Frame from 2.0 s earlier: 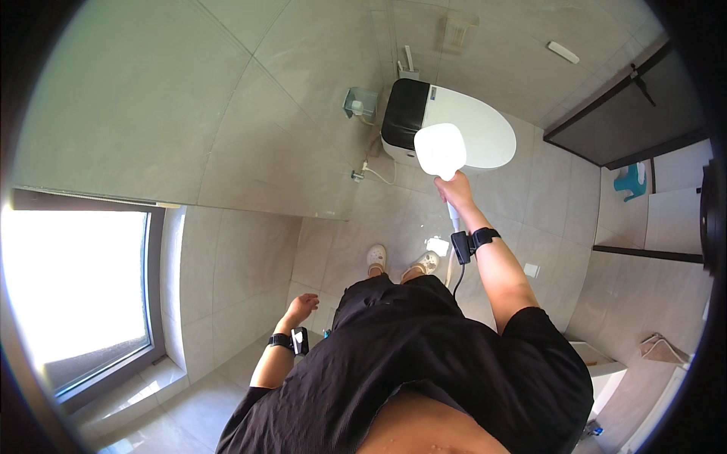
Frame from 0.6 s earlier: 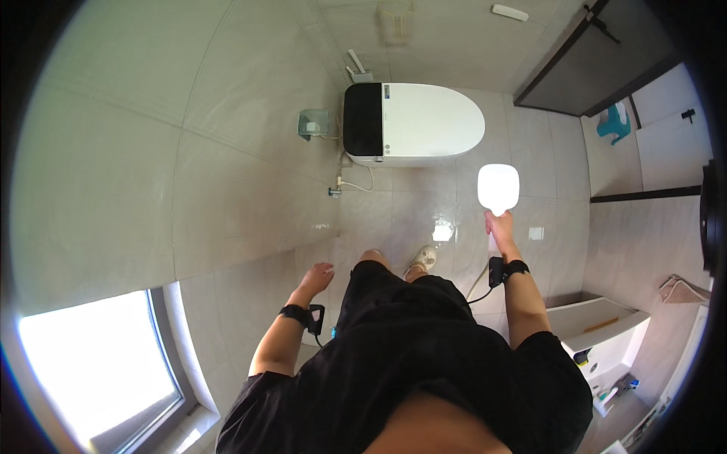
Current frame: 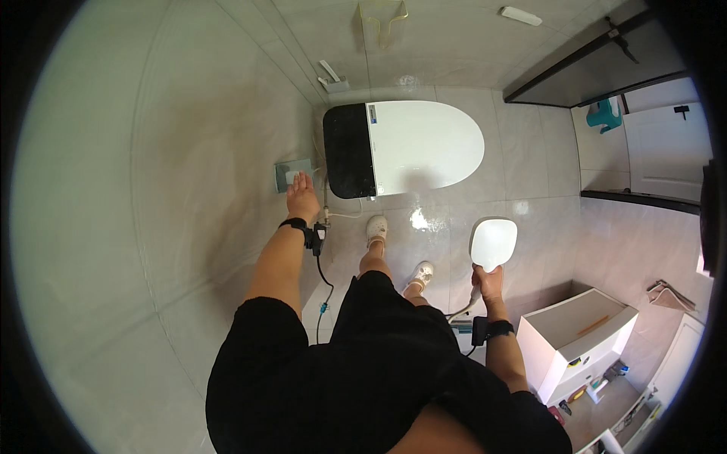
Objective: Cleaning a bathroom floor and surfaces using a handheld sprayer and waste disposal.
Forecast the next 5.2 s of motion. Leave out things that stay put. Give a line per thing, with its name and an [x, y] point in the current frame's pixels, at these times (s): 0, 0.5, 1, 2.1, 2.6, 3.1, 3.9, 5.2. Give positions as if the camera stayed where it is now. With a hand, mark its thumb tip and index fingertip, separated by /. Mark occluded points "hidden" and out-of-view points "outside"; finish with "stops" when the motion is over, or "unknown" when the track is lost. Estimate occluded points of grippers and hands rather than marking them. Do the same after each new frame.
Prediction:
white handheld shower head: [493, 244] [406, 180] [376, 147] [339, 101] [344, 100] [384, 94] [389, 101] [461, 232]
left hand: [310, 191]/[305, 171] [321, 188]/[320, 182] [335, 219]/[334, 216] [326, 250]/[325, 247] [325, 247]/[324, 244] [329, 245]/[328, 243] [330, 251]/[329, 249] [342, 268]/[342, 266]
right hand: [474, 261]/[474, 264] [402, 205]/[403, 207] [376, 174]/[378, 178] [341, 134]/[348, 140] [344, 134]/[349, 140] [379, 125]/[382, 132] [372, 143]/[373, 149] [451, 258]/[454, 262]

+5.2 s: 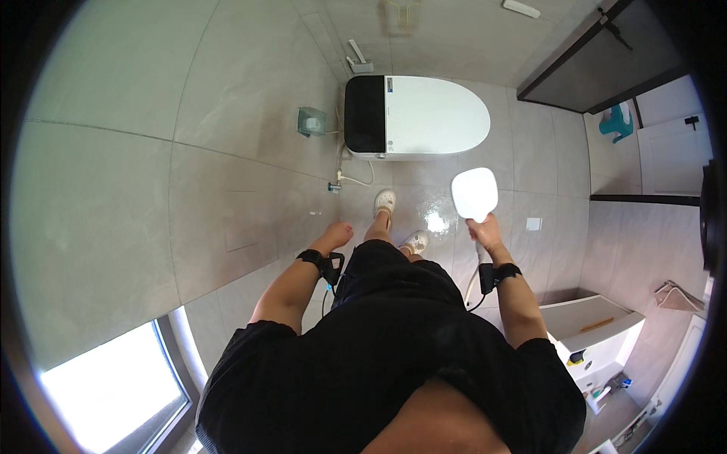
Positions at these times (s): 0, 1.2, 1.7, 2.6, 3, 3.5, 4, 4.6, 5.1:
white handheld shower head: [475, 194] [465, 251] [442, 289] [491, 379] [495, 389] [498, 380] [417, 408] [320, 402] [295, 405]
left hand: [351, 228]/[351, 227] [324, 264]/[325, 258] [320, 276]/[322, 272] [422, 297]/[423, 290] [447, 307]/[448, 298] [514, 304]/[511, 300] [510, 360]/[506, 357] [374, 440]/[369, 437] [334, 441]/[335, 440]
right hand: [464, 219]/[466, 224] [444, 265]/[443, 268] [425, 307]/[425, 311] [478, 371]/[473, 373] [484, 380]/[480, 381] [496, 375]/[484, 371] [422, 402]/[415, 392] [331, 400]/[332, 387] [304, 406]/[306, 395]

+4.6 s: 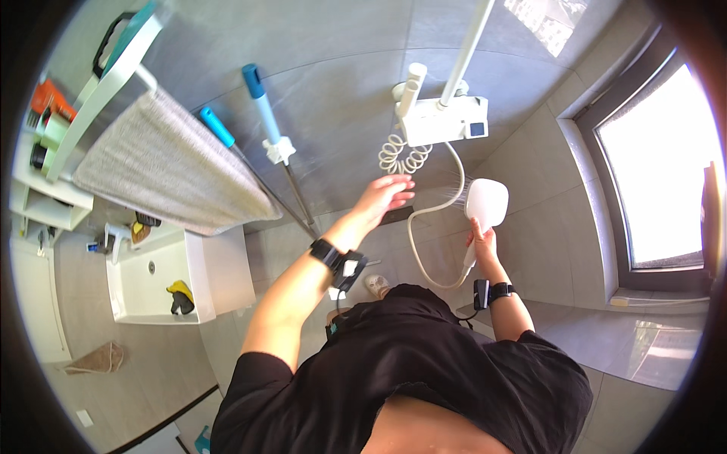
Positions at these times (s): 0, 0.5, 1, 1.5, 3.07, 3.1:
white handheld shower head: [486, 203] [522, 204] [509, 103] [417, 61] hidden hidden
left hand: [411, 178]/[417, 171] [465, 147]/[462, 145] [378, 220]/[385, 214] [306, 323]/[307, 318] [350, 412]/[352, 408] [350, 414]/[351, 410]
right hand: [475, 216]/[473, 226] [513, 213]/[508, 220] [522, 124]/[533, 109] [447, 69]/[442, 58] [270, 308]/[268, 308] [266, 310]/[265, 311]

